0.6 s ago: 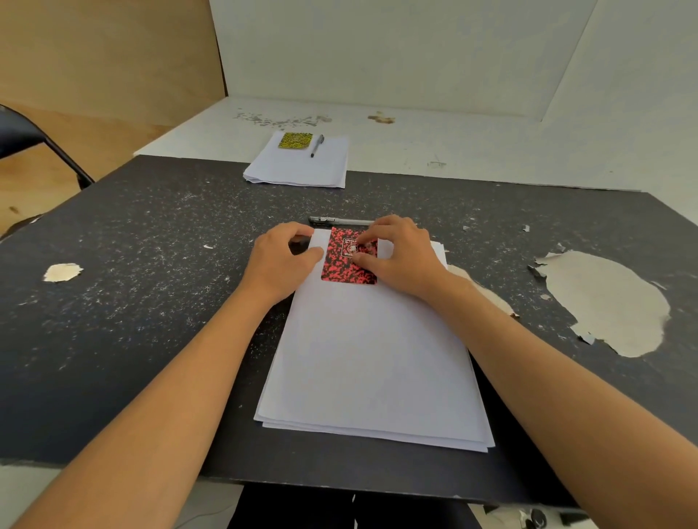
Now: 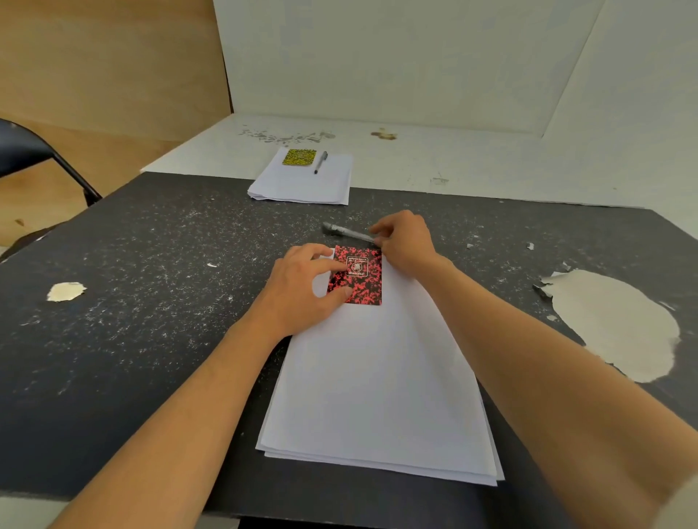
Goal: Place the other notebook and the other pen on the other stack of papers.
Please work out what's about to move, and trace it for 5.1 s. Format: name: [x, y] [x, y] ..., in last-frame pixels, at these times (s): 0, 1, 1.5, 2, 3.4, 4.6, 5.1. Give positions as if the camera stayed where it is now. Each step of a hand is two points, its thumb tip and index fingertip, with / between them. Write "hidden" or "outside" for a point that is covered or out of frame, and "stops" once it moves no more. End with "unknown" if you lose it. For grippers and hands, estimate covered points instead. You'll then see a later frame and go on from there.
pen with black cap: [351, 233] [409, 260] [410, 275] [409, 311] [409, 311] [399, 306] [400, 292]
stack of white papers: [377, 360] [377, 360] [370, 356] [379, 382] [380, 372] [377, 350] [372, 339]
left hand: [349, 288]/[347, 267] [350, 291]/[349, 273] [328, 266]/[321, 252] [302, 300]/[319, 305] [352, 454]/[345, 381] [360, 327]/[360, 290] [359, 299]/[363, 283]
right hand: [381, 239]/[374, 232] [431, 292]/[422, 289] [423, 297]/[432, 311] [450, 331]/[462, 318] [398, 330]/[415, 305] [405, 318]/[410, 344] [393, 320]/[396, 301]

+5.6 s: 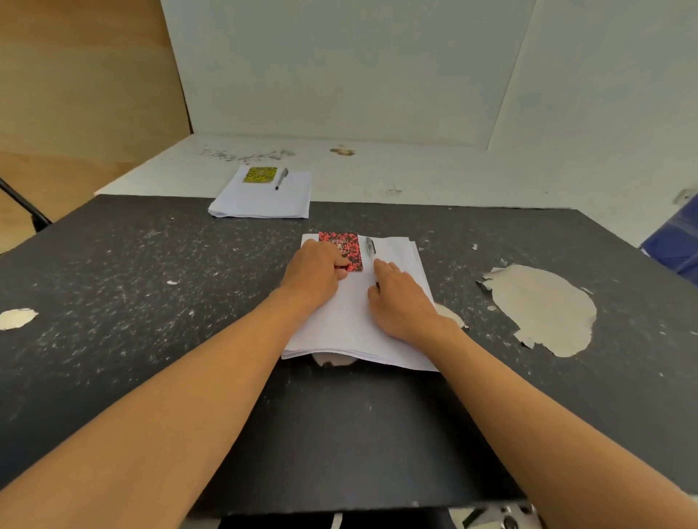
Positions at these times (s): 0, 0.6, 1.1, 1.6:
red patterned notebook: [341, 251] [358, 201] [354, 181] [354, 177]
pen with black cap: [373, 255] [382, 200] [374, 179] [373, 174]
stack of white papers: [358, 298] [373, 233] [364, 208] [363, 202]
left hand: [345, 272]/[348, 260] [362, 217]/[363, 209] [355, 195]/[357, 188] [353, 188]/[356, 183]
right hand: [376, 285]/[379, 266] [388, 223]/[388, 218] [376, 196]/[378, 196] [375, 191]/[376, 192]

